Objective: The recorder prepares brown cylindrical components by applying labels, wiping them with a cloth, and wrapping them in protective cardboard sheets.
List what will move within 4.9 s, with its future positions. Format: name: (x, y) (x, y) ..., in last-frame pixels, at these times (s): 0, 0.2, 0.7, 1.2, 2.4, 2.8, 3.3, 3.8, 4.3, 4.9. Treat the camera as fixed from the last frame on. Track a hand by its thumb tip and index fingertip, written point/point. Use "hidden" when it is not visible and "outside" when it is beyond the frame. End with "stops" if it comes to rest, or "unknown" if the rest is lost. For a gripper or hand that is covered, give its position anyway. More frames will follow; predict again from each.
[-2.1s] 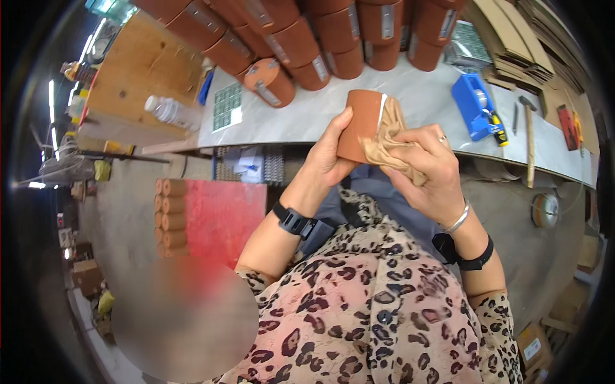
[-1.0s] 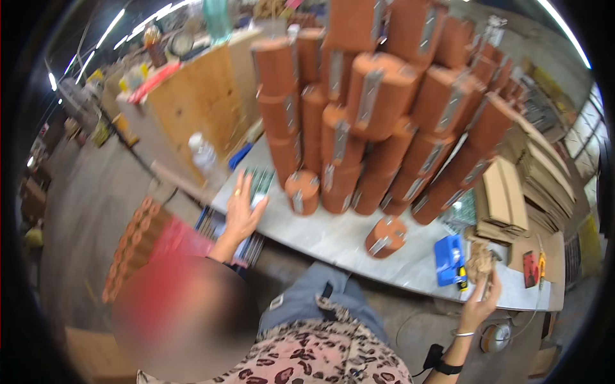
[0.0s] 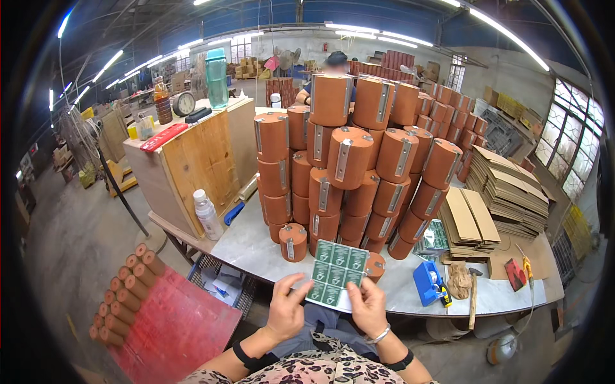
sheet of green labels: (336, 276) (332, 282) (332, 274) (324, 282) (311, 276) (256, 235) stops
single green label: (331, 296) (336, 303) (336, 296) (334, 294) (339, 288) (356, 299) (352, 309) (358, 318) (386, 286) (330, 273)
left hand: (303, 302)/(312, 283) (300, 291)/(309, 282) (324, 285)/(329, 278) (327, 297)/(330, 291) (305, 304)/(308, 289) (244, 248)/(234, 228) (282, 250)/(282, 242) (301, 252)/(306, 244) (277, 260)/(292, 247) (335, 274)/(342, 282)
right hand: (347, 284)/(355, 297) (349, 285)/(350, 293) (351, 277)/(350, 281) (338, 307)/(344, 297) (350, 290)/(351, 290) (366, 303)/(368, 301) (365, 313)/(366, 312) (367, 322)/(370, 323) (395, 293)/(397, 293) (342, 284)/(345, 281)

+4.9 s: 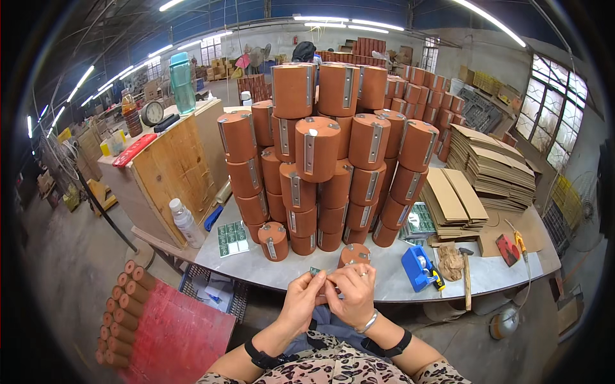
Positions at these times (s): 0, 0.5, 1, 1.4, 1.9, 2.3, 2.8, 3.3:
brown cylinder with metal strips: (355, 256) (355, 256) (355, 256) (355, 256) (358, 273) (356, 279) (355, 279) (361, 278)
single green label: (315, 272) (335, 291) (369, 276) (377, 282) (385, 284) (362, 281) (360, 281) (366, 283)
left hand: (320, 273)/(329, 279) (343, 295)/(349, 297) (353, 296)/(350, 297) (344, 289)/(333, 272) (351, 255)/(360, 259) (340, 257)/(361, 263) (338, 258)/(358, 263) (361, 273)/(362, 268)
right hand: (328, 282)/(331, 279) (341, 286)/(345, 283) (374, 272)/(374, 274) (382, 278)/(380, 281) (389, 281)/(388, 284) (367, 275)/(366, 280) (364, 275)/(367, 280) (365, 282)/(377, 280)

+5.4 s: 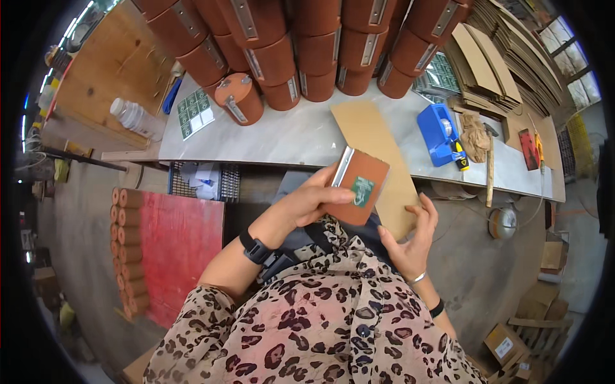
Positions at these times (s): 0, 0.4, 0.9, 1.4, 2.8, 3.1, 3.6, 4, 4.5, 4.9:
brown cylinder with metal strips: (356, 186) (320, 162) (359, 142) (365, 146) (356, 135) (357, 141) (354, 130) (352, 122) (351, 131) (350, 136)
single green label: (361, 191) (335, 171) hidden hidden hidden hidden hidden hidden hidden hidden
cardboard wrapping sheet: (382, 163) (355, 165) (354, 175) (356, 178) (356, 154) (355, 160) (352, 148) (352, 123) (351, 131) (353, 149)
left hand: (352, 194)/(360, 167) (332, 176)/(323, 138) (354, 168)/(351, 122) (362, 165)/(357, 123) (347, 139)/(359, 135) (343, 138)/(353, 127) (336, 124)/(342, 119) (303, 116)/(308, 118) (353, 135)/(349, 128) (368, 160)/(344, 119)
right hand: (382, 232)/(412, 208) (383, 219)/(372, 196) (384, 217)/(374, 195) (386, 214)/(376, 194) (368, 132)/(369, 126) (371, 136)/(371, 130) (351, 182)/(354, 145) (337, 138)/(345, 108) (339, 119)/(340, 123) (352, 149)/(356, 116)

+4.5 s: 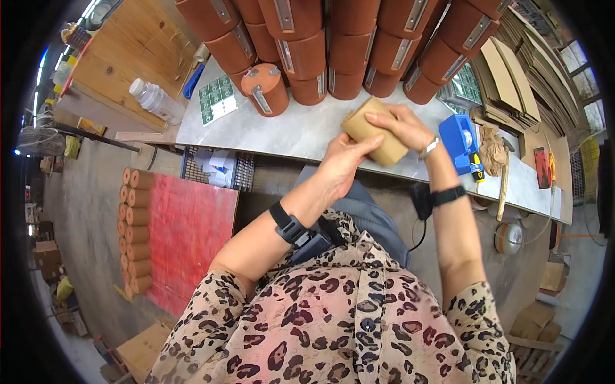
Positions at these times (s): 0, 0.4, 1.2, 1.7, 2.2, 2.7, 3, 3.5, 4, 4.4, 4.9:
brown cylinder with metal strips: (377, 132) (376, 137) (400, 130) (394, 149) (375, 135) (375, 127) (378, 125) (377, 126) hidden hidden hidden
cardboard wrapping sheet: (377, 132) (377, 149) (392, 138) (390, 146) (375, 135) (375, 136) (373, 147) (372, 146) (388, 140) (452, 116) (461, 129)
left hand: (379, 136)/(374, 129) (392, 162)/(370, 119) (397, 165)/(383, 120) (383, 161)/(389, 127) (350, 131)/(349, 100) (385, 145)/(372, 118) (384, 160)/(372, 112) (383, 158)/(372, 112) (397, 154)/(394, 130) (459, 121)/(452, 109) (468, 132)/(460, 123)
right hand: (366, 118)/(365, 122) (377, 149)/(383, 117) (387, 151)/(402, 126) (432, 137)/(409, 121) (372, 152)/(390, 108) (370, 158)/(404, 112) (375, 158)/(391, 117) (372, 158)/(390, 119) (382, 163)/(401, 137) (471, 148)/(469, 155) (474, 151)/(468, 159)

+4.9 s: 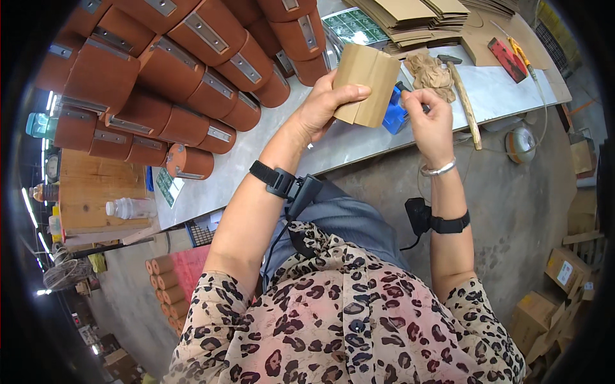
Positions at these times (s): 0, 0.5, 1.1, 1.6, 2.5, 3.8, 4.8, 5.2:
brown cylinder with metal strips: hidden hidden hidden hidden (217, 261) (225, 353) (212, 359) (212, 359)
cardboard wrapping sheet: (365, 84) (364, 88) (365, 110) (346, 143) (214, 256) (228, 349) (216, 356) (216, 356)
piece of clear tape: (403, 92) (407, 118) (374, 113) (360, 139) hidden hidden hidden hidden
left hand: (366, 86)/(368, 77) (365, 89)/(367, 78) (383, 127)/(369, 88) (358, 154)/(352, 110) (208, 262)/(219, 242) (233, 359)/(234, 351) (226, 339)/(227, 350) (226, 338)/(222, 343)
right hand: (402, 95)/(404, 106) (410, 124)/(410, 134) (376, 115)/(383, 117) (355, 138)/(382, 109) (253, 171)/(243, 158) (297, 157)/(258, 128) (326, 108)/(289, 95) (323, 121)/(282, 93)

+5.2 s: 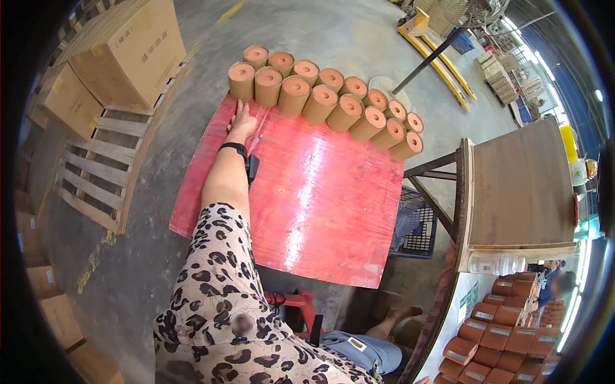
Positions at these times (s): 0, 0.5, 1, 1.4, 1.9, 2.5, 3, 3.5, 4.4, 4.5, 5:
brown cylinder with metal strips: (461, 351) (461, 351) (461, 351) (461, 351) (460, 341) (432, 383) (430, 383) outside outside outside outside
left hand: (251, 120)/(245, 102) (266, 147)/(247, 123) (284, 208)/(276, 186) (393, 318)/(402, 308) (450, 330)/(463, 304) (408, 374)/(433, 359) (408, 369)/(434, 354) outside/(428, 375) outside/(424, 376) outside/(425, 375) (407, 383)/(427, 382)
right hand: outside/(429, 378) (416, 363)/(440, 358) (387, 366)/(416, 359) outside outside outside outside outside outside outside outside

